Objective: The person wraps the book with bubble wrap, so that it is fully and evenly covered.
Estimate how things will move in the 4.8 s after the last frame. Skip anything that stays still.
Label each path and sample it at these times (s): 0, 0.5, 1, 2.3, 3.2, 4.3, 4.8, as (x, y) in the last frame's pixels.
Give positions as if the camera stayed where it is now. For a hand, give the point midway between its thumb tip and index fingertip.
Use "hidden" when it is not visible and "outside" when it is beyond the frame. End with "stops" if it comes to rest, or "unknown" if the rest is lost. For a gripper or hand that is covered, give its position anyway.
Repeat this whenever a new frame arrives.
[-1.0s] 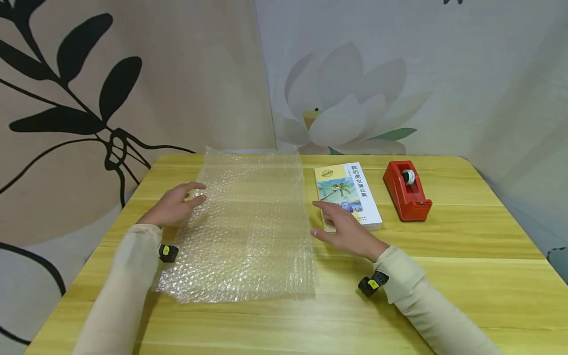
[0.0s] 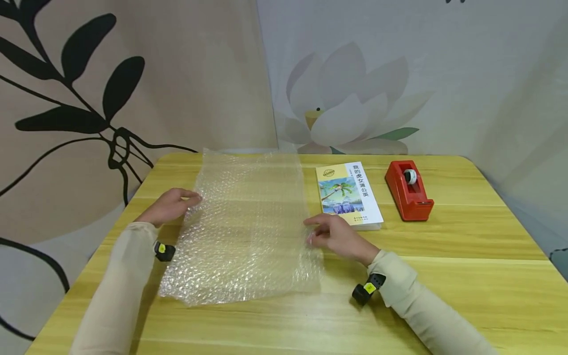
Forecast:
left hand: (195, 196) (187, 204) (180, 215) (182, 222) (205, 202) (275, 171) (297, 167)
right hand: (301, 232) (303, 220) (303, 211) (306, 191) (323, 180) (357, 185) (360, 196)

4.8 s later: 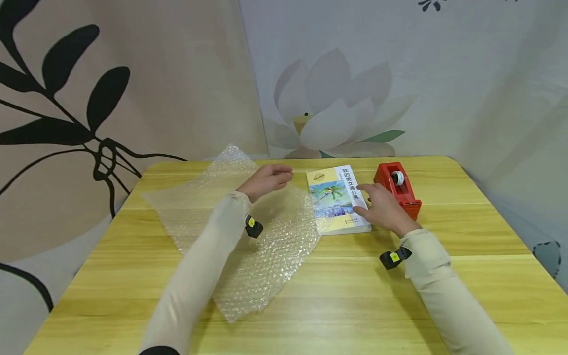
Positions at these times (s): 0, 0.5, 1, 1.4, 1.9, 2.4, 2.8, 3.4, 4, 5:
yellow and white paperback book: (338, 199) (338, 199) (339, 199) (338, 200) (339, 198) (339, 192) (342, 185) (340, 174) (311, 182) (282, 198)
left hand: (286, 172) (297, 169) (308, 178) (307, 176) (313, 173) (317, 171) (322, 162) (317, 153) (286, 164) (257, 182)
right hand: (349, 199) (350, 204) (349, 199) (348, 195) (348, 193) (350, 189) (351, 182) (348, 168) (318, 174) (289, 190)

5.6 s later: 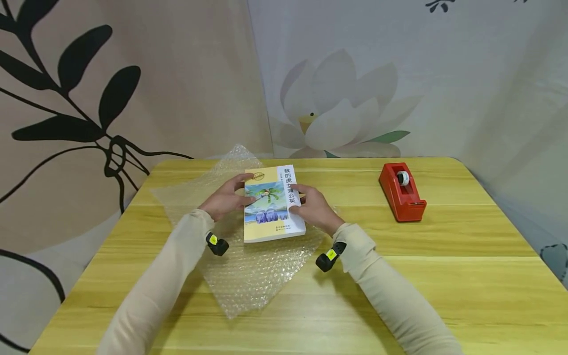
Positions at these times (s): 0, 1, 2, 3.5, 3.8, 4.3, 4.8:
yellow and white paperback book: (272, 203) (249, 209) (240, 209) (237, 212) stops
left hand: (249, 186) (227, 193) (223, 196) (222, 201) stops
right hand: (285, 197) (262, 207) (255, 209) (251, 214) (251, 214) (250, 213) (251, 209)

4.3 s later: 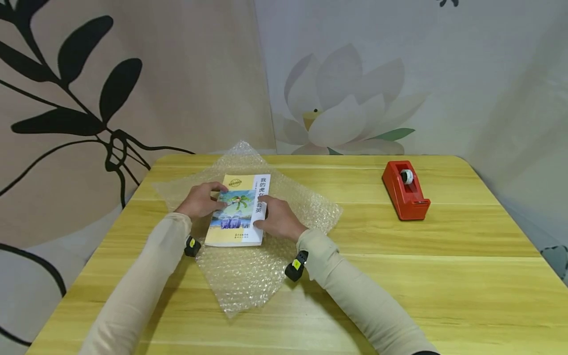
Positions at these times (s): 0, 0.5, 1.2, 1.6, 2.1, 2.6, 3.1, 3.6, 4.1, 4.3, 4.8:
clear bubble wrap sheet: (246, 222) (246, 222) (246, 222) (246, 222) (246, 222) (246, 221) (246, 217) (246, 211) (246, 208) stops
left hand: (224, 198) (221, 198) (218, 214) (203, 236) (200, 251) (207, 257) (205, 264) (204, 255) (203, 239) (204, 237) (206, 234)
right hand: (252, 210) (253, 206) (256, 209) (254, 225) (254, 265) (255, 296) (258, 283) (258, 258) (266, 239) (268, 231) (271, 226)

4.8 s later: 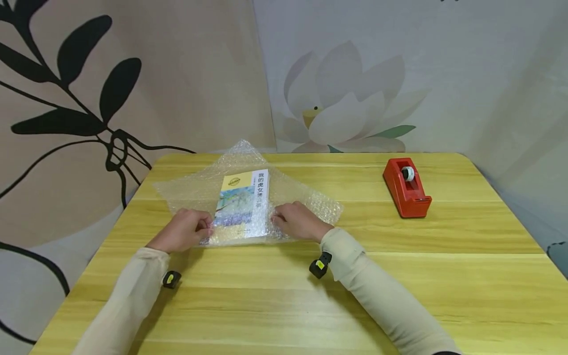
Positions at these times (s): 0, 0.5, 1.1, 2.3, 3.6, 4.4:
right hand: (271, 224) (271, 222) (272, 219) (269, 217) (250, 227) (252, 227)

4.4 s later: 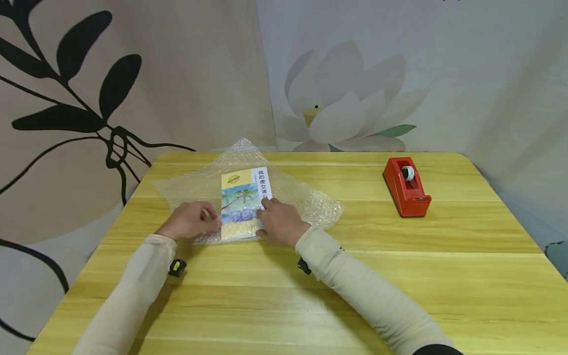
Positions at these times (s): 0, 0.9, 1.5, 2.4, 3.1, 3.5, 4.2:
left hand: (214, 222) (217, 176) (215, 163) (224, 155) (227, 162) (230, 180) (233, 191)

